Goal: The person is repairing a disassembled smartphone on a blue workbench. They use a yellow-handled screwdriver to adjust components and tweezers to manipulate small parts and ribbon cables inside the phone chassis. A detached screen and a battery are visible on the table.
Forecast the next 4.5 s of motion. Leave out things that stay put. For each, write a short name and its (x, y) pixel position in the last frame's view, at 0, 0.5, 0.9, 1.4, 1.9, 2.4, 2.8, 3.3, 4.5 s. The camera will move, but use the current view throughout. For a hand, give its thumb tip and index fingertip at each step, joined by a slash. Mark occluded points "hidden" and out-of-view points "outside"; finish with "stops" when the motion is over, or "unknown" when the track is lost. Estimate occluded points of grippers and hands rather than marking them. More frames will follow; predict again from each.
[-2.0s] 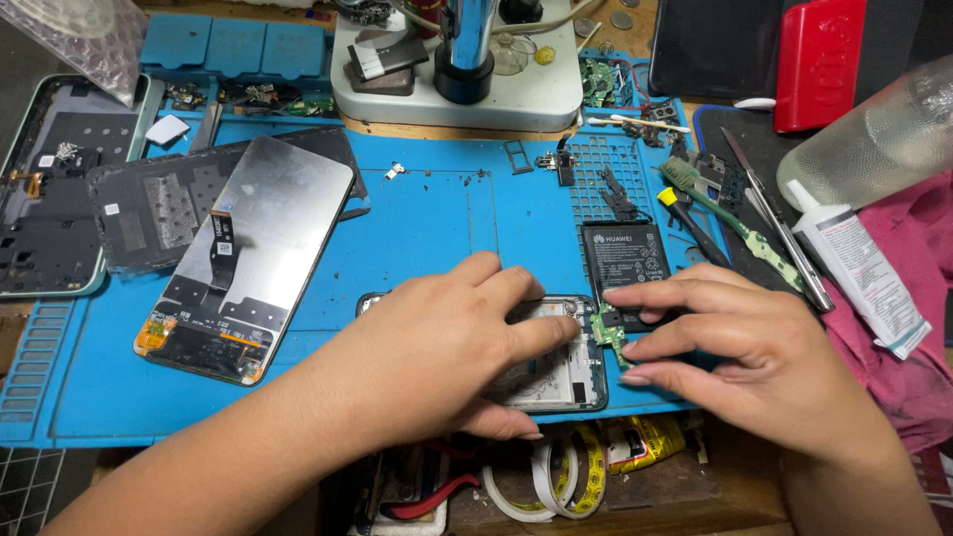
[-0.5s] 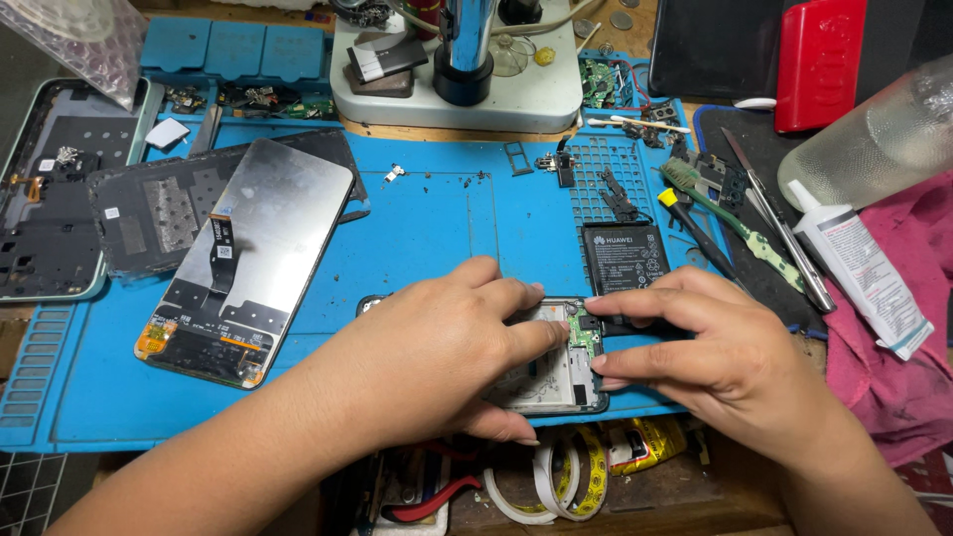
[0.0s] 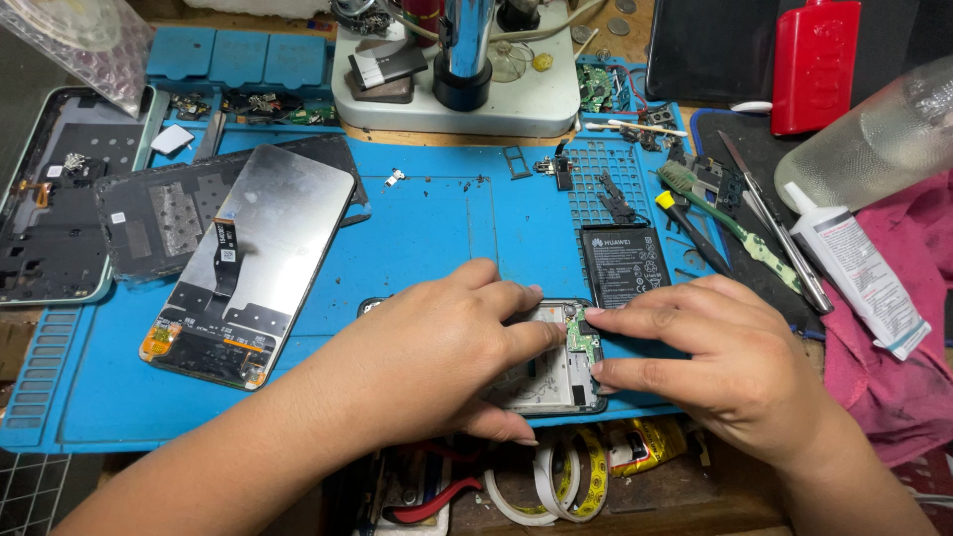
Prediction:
small green circuit board: (582, 335) (583, 332) (579, 332) (580, 325) (585, 335) (594, 335) (632, 311) (591, 329) (580, 332)
left hand: (517, 451)/(549, 334) (518, 449)/(548, 332) (518, 449)/(549, 335) (520, 445)/(568, 335) (519, 449)/(563, 335) (518, 442)/(542, 341) stops
right hand: (647, 388)/(608, 366) (652, 398)/(615, 360) (635, 410)/(605, 358) (643, 414)/(604, 360) (652, 362)/(609, 325) (595, 379)/(590, 301) (632, 347)/(611, 278) (594, 379)/(586, 290) (583, 377)/(579, 304)

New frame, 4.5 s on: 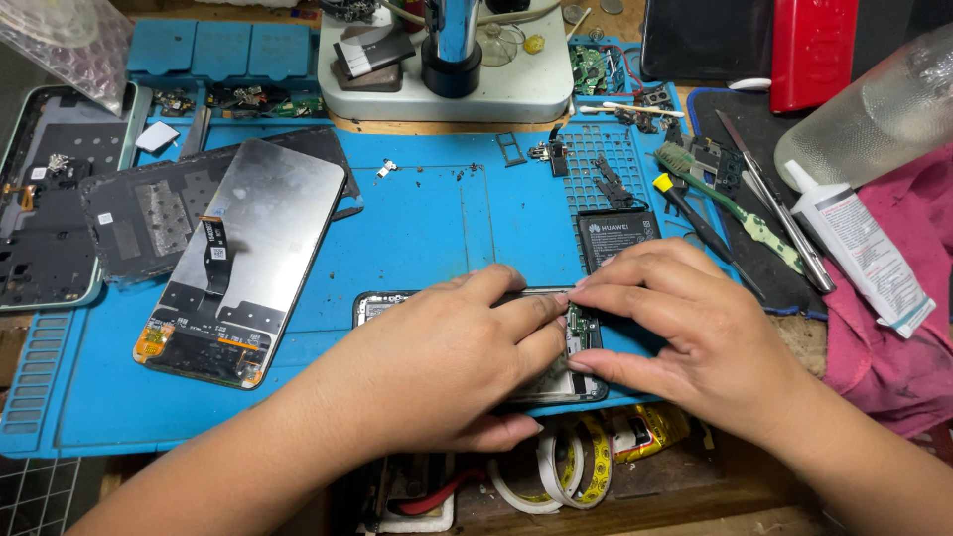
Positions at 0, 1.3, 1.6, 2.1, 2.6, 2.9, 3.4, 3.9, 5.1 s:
right hand: (584, 368)/(579, 294) (597, 365)/(578, 304) (590, 363)/(582, 312) (584, 373)/(576, 318) (595, 382)/(581, 315) (597, 367)/(583, 307) (599, 366)/(583, 317) (592, 362)/(575, 313) (656, 360)/(590, 341)

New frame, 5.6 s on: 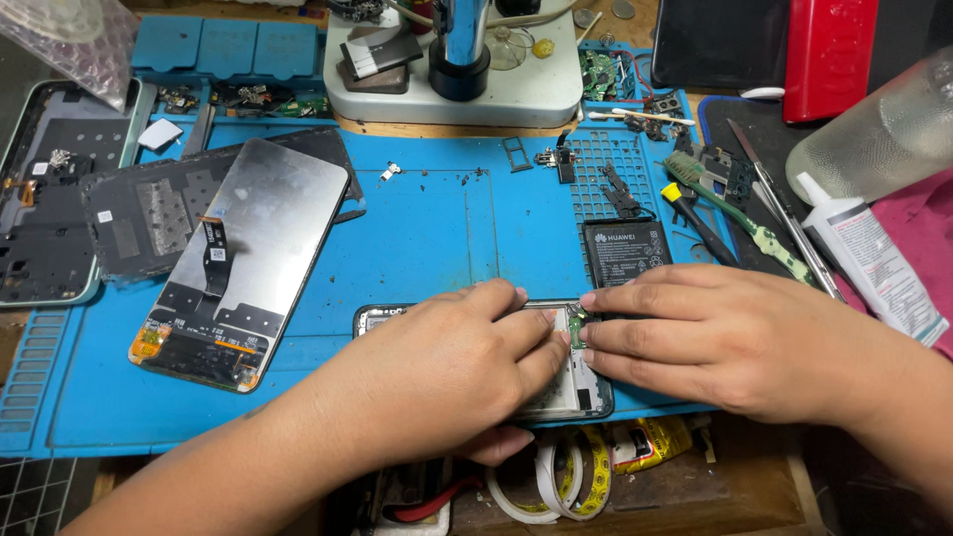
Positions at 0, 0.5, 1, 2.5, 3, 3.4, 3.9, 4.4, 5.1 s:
open smartphone chassis: (560, 395) (560, 391) (561, 389) (548, 386) (465, 347) stops
small green circuit board: (579, 328) (578, 320) (579, 317) (591, 364) stops
yellow-capped black screwdriver: (703, 231) (703, 231) (703, 231) (775, 184) (830, 375) (764, 387) (743, 390) (760, 365) (744, 393)
left hand: (509, 442)/(556, 333) (512, 442)/(556, 336) (512, 439)/(554, 336) (518, 432)/(553, 336) (517, 400)/(554, 348) (534, 398)/(559, 341) stops
right hand: (653, 383)/(590, 342) (651, 379)/(590, 342) (659, 385)/(596, 342) (786, 235)/(792, 191) (741, 378)/(757, 329) (673, 392)/(675, 359) (651, 378)/(668, 354) (674, 367)/(687, 336) (640, 373)/(662, 348)

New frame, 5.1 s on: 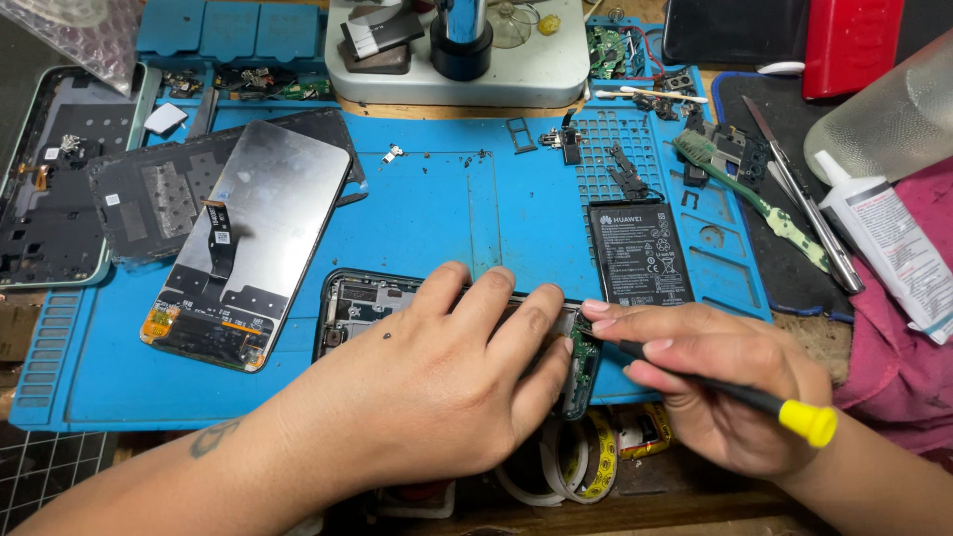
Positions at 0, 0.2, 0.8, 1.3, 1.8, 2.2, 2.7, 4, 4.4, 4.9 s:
small green circuit board: (582, 357) (582, 357) (582, 357) (582, 357) (583, 360) (581, 365) (552, 376) stops
yellow-capped black screwdriver: (730, 389) (714, 393) (729, 344) (717, 365) (708, 377) (685, 400) (823, 270) (630, 308) (625, 306) (638, 297)
left hand: (526, 383)/(539, 331) (517, 387)/(544, 328) (506, 387)/(537, 329) (509, 387)/(540, 332) (508, 385)/(536, 338) (501, 387)/(535, 344) (510, 383)/(539, 336) (533, 377)/(548, 331) (527, 383)/(547, 333) (525, 379)/(546, 334)
right hand: (634, 365)/(656, 340) (625, 367)/(642, 348) (652, 348)/(667, 323) (634, 360)/(648, 335) (624, 363)/(641, 337) (608, 386)/(605, 351) (758, 295)/(763, 246) (623, 345)/(579, 312) (611, 349)/(577, 312) (625, 336)/(605, 287)

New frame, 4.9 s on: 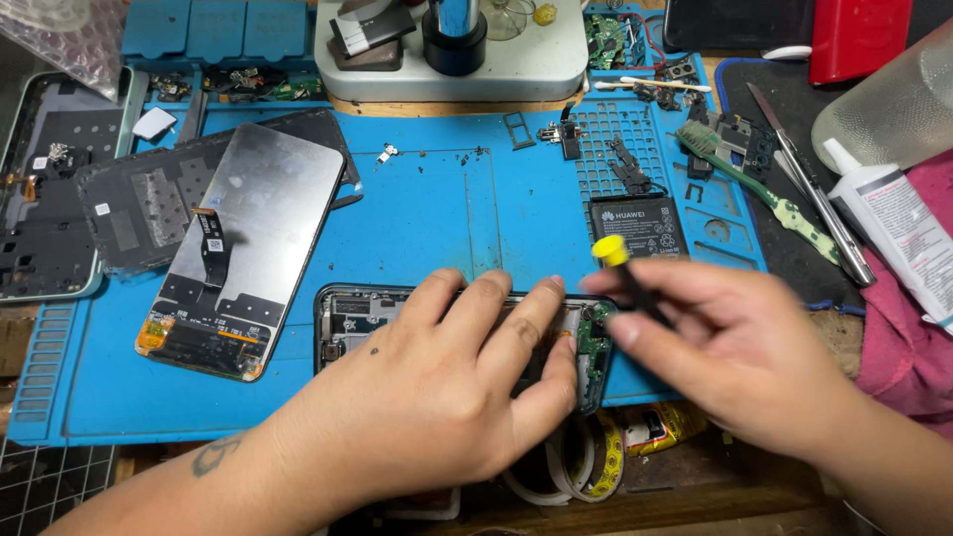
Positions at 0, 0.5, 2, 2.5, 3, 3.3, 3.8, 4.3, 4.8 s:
open smartphone chassis: (462, 345) (492, 274) (512, 227) (519, 261) (495, 283) stops
yellow-capped black screwdriver: (639, 293) (654, 396) (758, 239) stops
metal tweezers: (810, 186) (810, 186) (769, 113) (650, 310) (814, 343) (789, 336) (762, 338) (754, 364) (766, 330)
left hand: (525, 379)/(546, 333) (546, 377)/(636, 322) (539, 341)/(516, 218) (549, 375)/(433, 183) (531, 397)/(481, 299) (503, 434)/(514, 385) (513, 430)/(516, 389) (517, 429)/(527, 387) (515, 435)/(529, 389)
right hand: (627, 333)/(606, 283) (650, 399)/(625, 352) (767, 153)/(804, 140) (727, 337)/(675, 289) (655, 390)/(600, 346) (637, 392)/(582, 350) (619, 389)/(576, 349) (599, 387)/(573, 348) (617, 405)/(575, 354)

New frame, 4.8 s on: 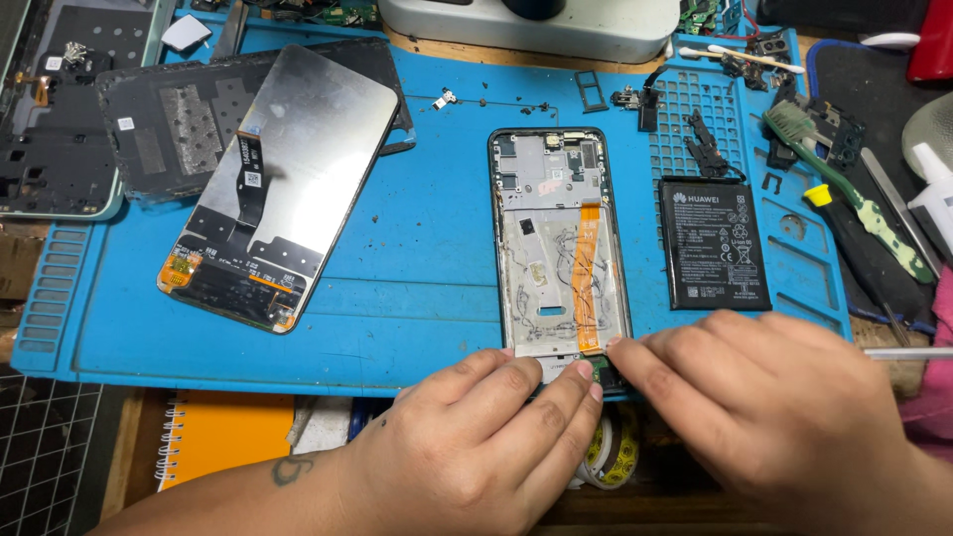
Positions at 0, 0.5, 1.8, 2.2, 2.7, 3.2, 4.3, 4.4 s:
metal tweezers: (898, 354) (883, 238) (881, 369) (658, 343) (878, 347) hidden (871, 343) (871, 341)
left hand: (566, 427)/(587, 381) (569, 416)/(583, 386) (561, 420)/(577, 366) (557, 427)/(576, 369) (545, 429)/(575, 370) (545, 423)/(572, 374) (560, 423)/(586, 367) (561, 422)/(587, 367)
right hand: (664, 403)/(626, 344) (667, 357)/(619, 337) (666, 398)/(625, 350) (715, 379)/(671, 333) (683, 416)/(639, 375) (688, 385)/(653, 340) (694, 411)/(641, 365) (690, 409)/(638, 366)

